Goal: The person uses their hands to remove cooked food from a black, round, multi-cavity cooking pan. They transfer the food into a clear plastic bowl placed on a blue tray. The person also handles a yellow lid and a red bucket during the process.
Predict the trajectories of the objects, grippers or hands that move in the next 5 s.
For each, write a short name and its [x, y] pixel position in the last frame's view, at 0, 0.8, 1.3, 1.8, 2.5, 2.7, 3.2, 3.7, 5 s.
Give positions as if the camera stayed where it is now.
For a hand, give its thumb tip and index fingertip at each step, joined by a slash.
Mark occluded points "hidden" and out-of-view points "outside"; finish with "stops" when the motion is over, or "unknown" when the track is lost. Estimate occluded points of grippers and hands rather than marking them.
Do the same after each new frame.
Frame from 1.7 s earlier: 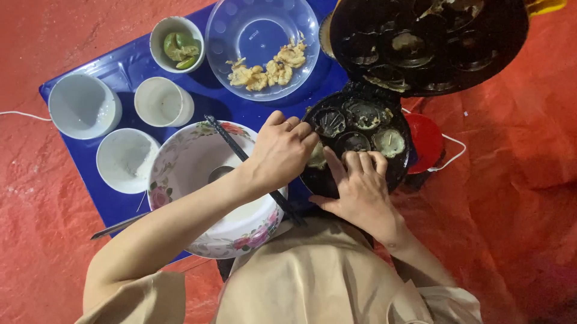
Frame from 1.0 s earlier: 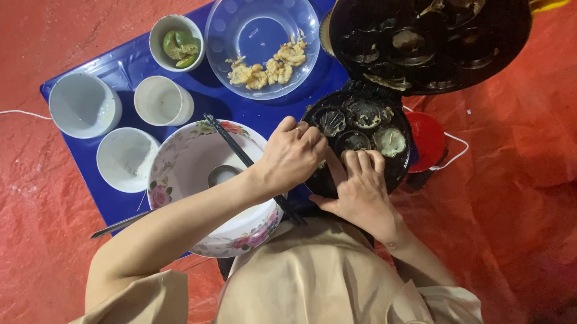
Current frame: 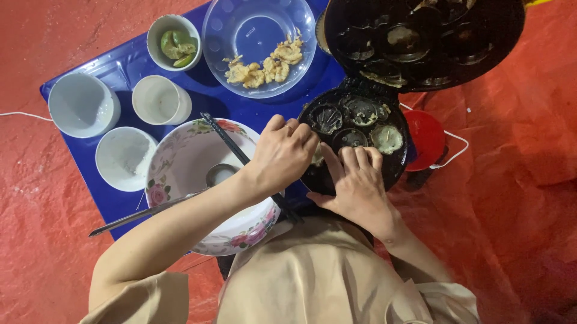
left hand: [311, 138]/[308, 141] [314, 130]/[311, 133] [324, 149]/[319, 147] [307, 142]/[302, 141] [315, 145]/[317, 145] [320, 148]/[318, 149] [320, 146]/[316, 144] [305, 137]/[303, 140] [311, 138]/[309, 139]

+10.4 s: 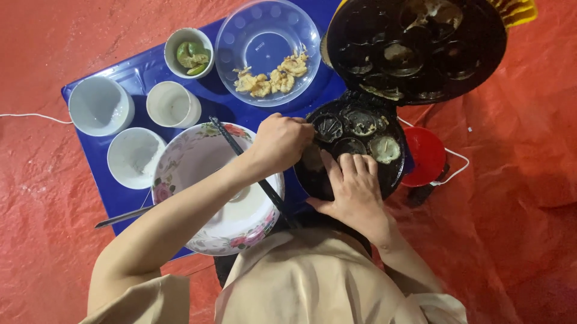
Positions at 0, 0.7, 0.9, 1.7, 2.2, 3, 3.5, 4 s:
left hand: [308, 138]/[305, 141] [307, 137]/[305, 138] [301, 148]/[304, 149] [317, 150]/[314, 154] [304, 143]/[301, 148] [315, 165]/[308, 165] [324, 152]/[316, 156] [321, 150]/[316, 154]
right hand: [307, 199]/[324, 151] [310, 201]/[323, 151] [310, 202]/[322, 152] [311, 202]/[323, 157] [309, 202]/[325, 152] [338, 176]/[338, 171] [322, 187]/[335, 162] [316, 199]/[335, 162]

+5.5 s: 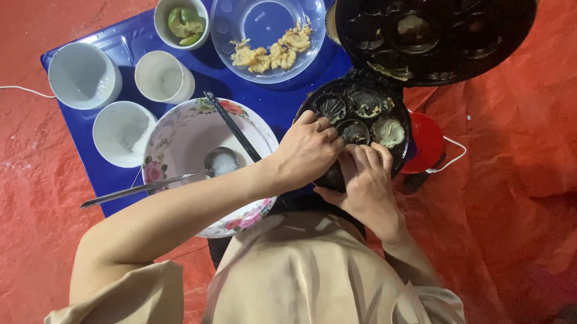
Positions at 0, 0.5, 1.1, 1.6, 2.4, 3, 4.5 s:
left hand: [338, 148]/[334, 147] [325, 138]/[319, 141] [339, 146]/[336, 148] [335, 148]/[331, 151] [333, 147]/[329, 149] [337, 148]/[332, 150] [314, 140]/[312, 144]

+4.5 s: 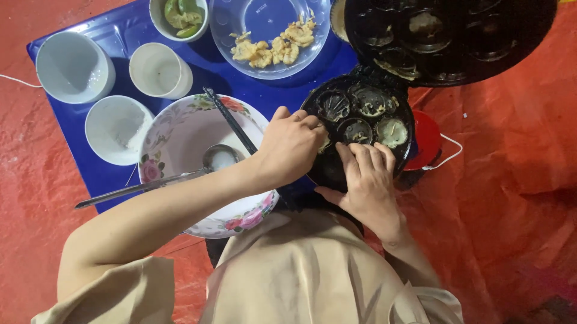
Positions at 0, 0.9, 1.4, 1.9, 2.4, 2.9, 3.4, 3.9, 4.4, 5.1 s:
left hand: [316, 139]/[314, 142] [326, 147]/[324, 145] [333, 154]/[333, 151] [332, 136]/[328, 142] [314, 137]/[313, 143] [324, 144]/[325, 146] [331, 169]/[332, 169] [333, 156]/[329, 154] [327, 145]/[328, 145] [333, 150]/[326, 152]
right hand: [315, 187]/[338, 143] [314, 186]/[337, 143] [315, 186]/[340, 154] [314, 186]/[338, 146] [315, 186]/[337, 143] [314, 188]/[336, 143] [320, 191]/[336, 145] [313, 190]/[337, 149] [330, 195]/[346, 148] [327, 192]/[341, 150]

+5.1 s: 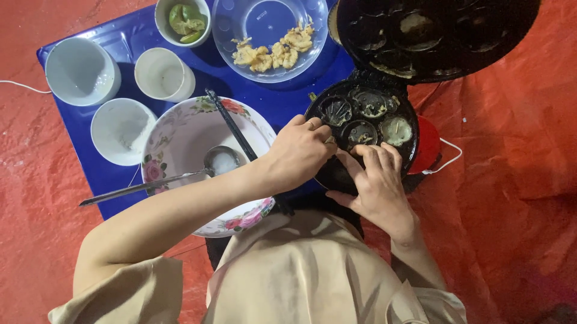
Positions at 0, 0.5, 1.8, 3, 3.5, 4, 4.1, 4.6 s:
left hand: [332, 150]/[325, 153] [342, 158]/[336, 161] [323, 137]/[319, 140] [333, 157]/[330, 160] [311, 145]/[308, 149] [319, 145]/[313, 152] [318, 150]/[314, 155] [320, 160]/[318, 160]

